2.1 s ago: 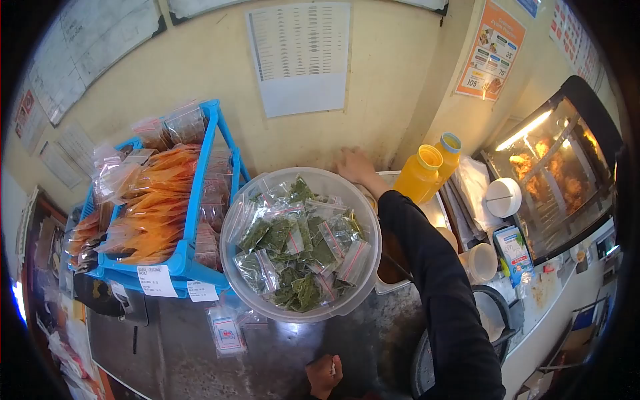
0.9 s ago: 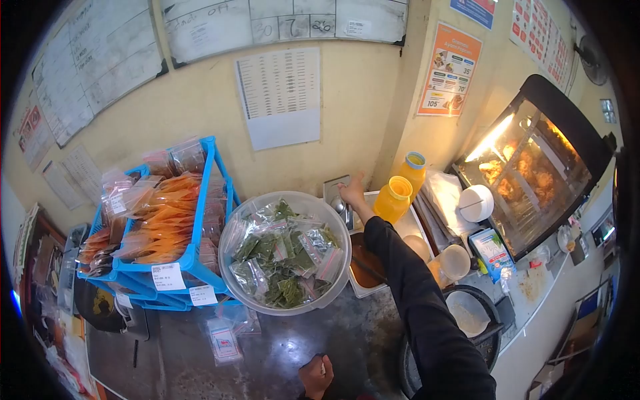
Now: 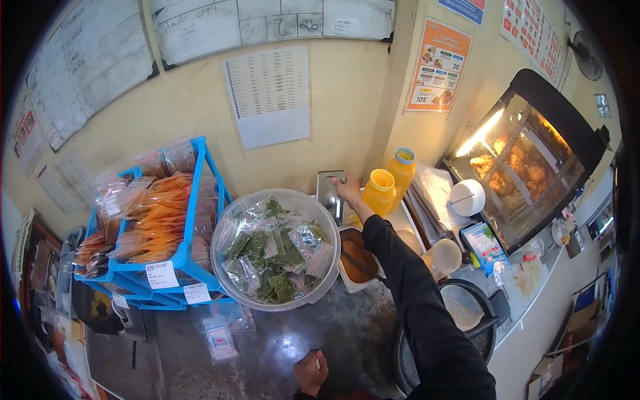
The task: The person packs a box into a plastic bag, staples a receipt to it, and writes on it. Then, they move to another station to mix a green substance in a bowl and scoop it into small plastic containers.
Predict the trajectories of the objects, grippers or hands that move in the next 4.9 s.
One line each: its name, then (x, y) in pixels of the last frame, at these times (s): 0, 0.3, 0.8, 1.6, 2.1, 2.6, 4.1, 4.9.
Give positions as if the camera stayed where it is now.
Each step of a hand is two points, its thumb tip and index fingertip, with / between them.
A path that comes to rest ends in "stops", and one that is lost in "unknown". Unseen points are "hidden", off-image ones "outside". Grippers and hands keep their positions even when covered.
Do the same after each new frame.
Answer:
rectangular steel pan lid: (331, 195) (327, 193) (323, 161) (461, 356) (404, 303) (360, 259) (376, 243) (376, 243)
black sauce ladle: (364, 267) (364, 267) (364, 267) (364, 267) (364, 267) (354, 291) (393, 275) (393, 275)
yellow squeeze bottle with yellow rim: (378, 194) (378, 194) (378, 194) (378, 194) (378, 194) (378, 194) (396, 204) (410, 194)
crumpled white tissue: (318, 363) (318, 364) (319, 361) (288, 347) (288, 342) (331, 291) (330, 294) (327, 264)
left hand: (320, 351)/(319, 359) (320, 351)/(320, 357) (320, 351)/(320, 356) (292, 337)/(299, 350) (294, 330)/(304, 341) (342, 283)/(344, 285) (340, 284)/(338, 283) (338, 254)/(335, 252)
right hand: (332, 178)/(338, 174) (329, 177)/(331, 179) (345, 168)/(346, 162) (466, 366)/(468, 363) (408, 313)/(407, 311) (372, 278)/(367, 273) (393, 215)/(406, 186) (419, 232)/(429, 222)

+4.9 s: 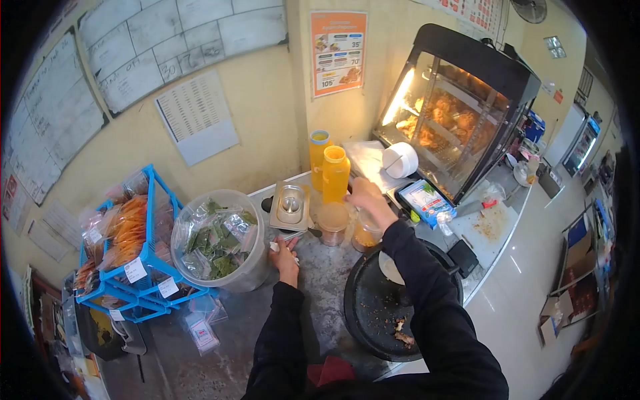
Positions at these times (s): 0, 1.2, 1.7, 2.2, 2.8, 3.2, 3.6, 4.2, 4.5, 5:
black sauce ladle: (312, 232) (312, 232) (304, 233) (296, 234) hidden hidden hidden hidden hidden hidden
clear jar of orange seasoning: (367, 232) (367, 217) (367, 217) (367, 217) (367, 217) (367, 217) (367, 217) hidden hidden hidden
crumpled white tissue: (274, 247) (298, 322) (320, 255) (302, 245) (299, 281) (354, 355) (542, 307) (568, 225) (575, 208) hidden
left hand: (280, 236)/(279, 235) (305, 315)/(307, 314) (307, 237)/(318, 234) (306, 236)/(314, 236) (304, 270)/(313, 278) (307, 333)/(330, 347) (533, 287)/(536, 296) (544, 219)/(552, 213) (569, 196)/(569, 199) (560, 167)/(561, 174)
right hand: (342, 201)/(352, 190) (358, 221)/(359, 187) (285, 204)/(298, 201) (286, 202)/(300, 198) (281, 209)/(291, 209) (383, 292)/(381, 279) (538, 319)/(545, 302) (568, 222)/(565, 218) (576, 201)/(573, 203) (568, 177)/(567, 181)

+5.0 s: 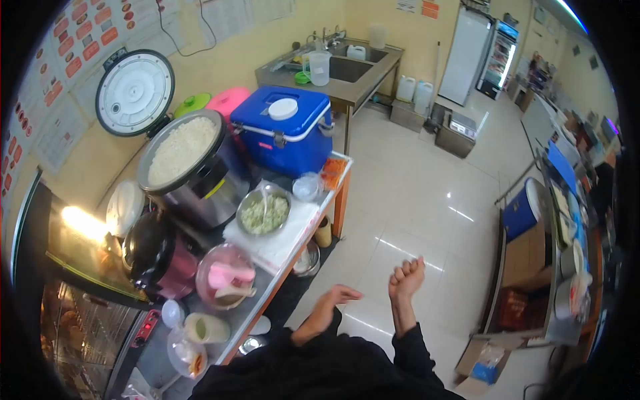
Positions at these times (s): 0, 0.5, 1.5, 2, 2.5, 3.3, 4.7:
left hand: (335, 288)/(355, 294) (314, 107)/(310, 112) (288, 91)/(265, 98) (291, 98)/(268, 107) (291, 86)/(271, 97) (275, 231)/(262, 240) (242, 236)/(234, 230)
right hand: (422, 257)/(413, 274) (369, 131)/(365, 135) (313, 128)/(313, 131) (305, 130)/(303, 139) (319, 97)/(314, 95) (268, 208)/(267, 208) (263, 203)/(254, 206)

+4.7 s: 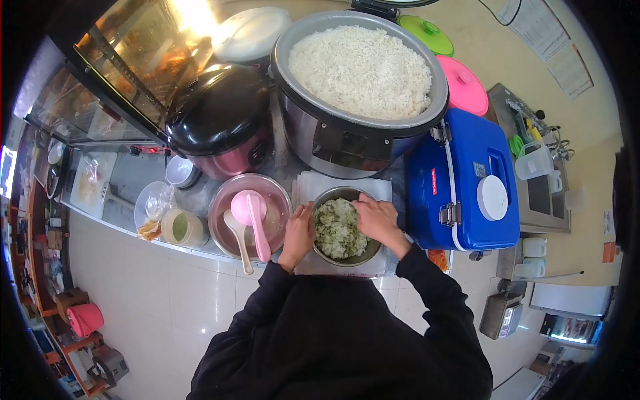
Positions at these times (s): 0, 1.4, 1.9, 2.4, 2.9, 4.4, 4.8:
white plastic spoon: hidden (363, 221) (251, 257) (267, 259) (297, 234) (361, 229) (364, 208)
plastic jar of green powder: (184, 228) (179, 228) (243, 255) (251, 251) (244, 236) (179, 229) (179, 229)
left hand: (310, 217)/(313, 202) (196, 230)/(167, 222) (267, 261)/(213, 243) (274, 263)/(224, 235) (263, 251)/(218, 223) (315, 244)/(303, 224) (310, 224)/(309, 212)
right hand: (364, 215)/(355, 204) (386, 236)/(378, 220) (285, 269)/(272, 248) (293, 269)/(279, 252) (328, 247)/(319, 225) (389, 237)/(375, 234) (390, 218)/(377, 211)

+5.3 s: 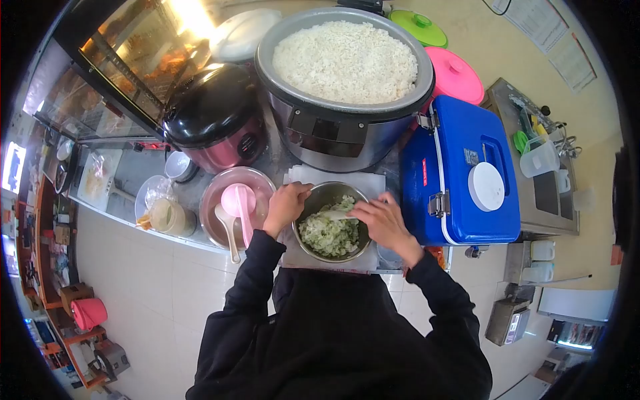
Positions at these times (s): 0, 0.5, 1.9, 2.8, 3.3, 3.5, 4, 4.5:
white plastic spoon: (339, 214) (351, 232) (321, 200) (335, 223) (346, 234) (346, 217) (345, 238) (325, 214)
left hand: (306, 194)/(312, 188) (296, 220)/(293, 207) (301, 198)/(312, 187) (300, 233)/(293, 214) (299, 226)/(295, 206) (297, 225)/(294, 206) (295, 212)/(296, 198) (307, 194)/(313, 188)
right hand: (367, 220)/(353, 216) (373, 238)/(364, 232) (336, 194)/(326, 198) (353, 227)/(350, 224) (358, 236)/(354, 236) (362, 222)/(357, 221) (370, 239)/(363, 239) (336, 206)/(327, 210)

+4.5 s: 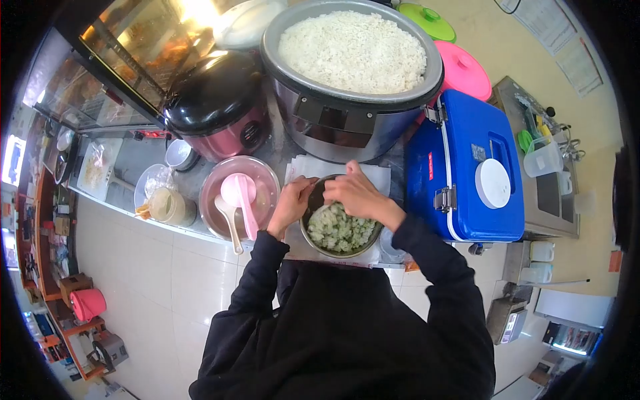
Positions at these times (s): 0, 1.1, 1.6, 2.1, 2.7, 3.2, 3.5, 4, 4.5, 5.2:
white plastic spoon: (329, 205) (355, 225) (333, 216) (330, 201) (345, 227) (356, 237) (344, 212) (343, 216) (337, 215) (329, 214)
left hand: (311, 185)/(316, 178) (304, 194)/(307, 185) (307, 194)/(309, 186) (302, 193)/(309, 182) (301, 209)/(302, 197) (299, 220)/(296, 203) (300, 218)/(298, 203) (302, 214)/(302, 199) (300, 199)/(305, 187) (301, 211)/(301, 197)
right hand: (340, 197)/(330, 201) (387, 230)/(374, 227) (360, 218)/(350, 218) (345, 198)/(331, 200) (367, 235)/(359, 231) (383, 237)/(373, 236) (369, 211)/(361, 211) (366, 220)/(359, 218) (328, 207)/(330, 212) (350, 223)/(349, 221)

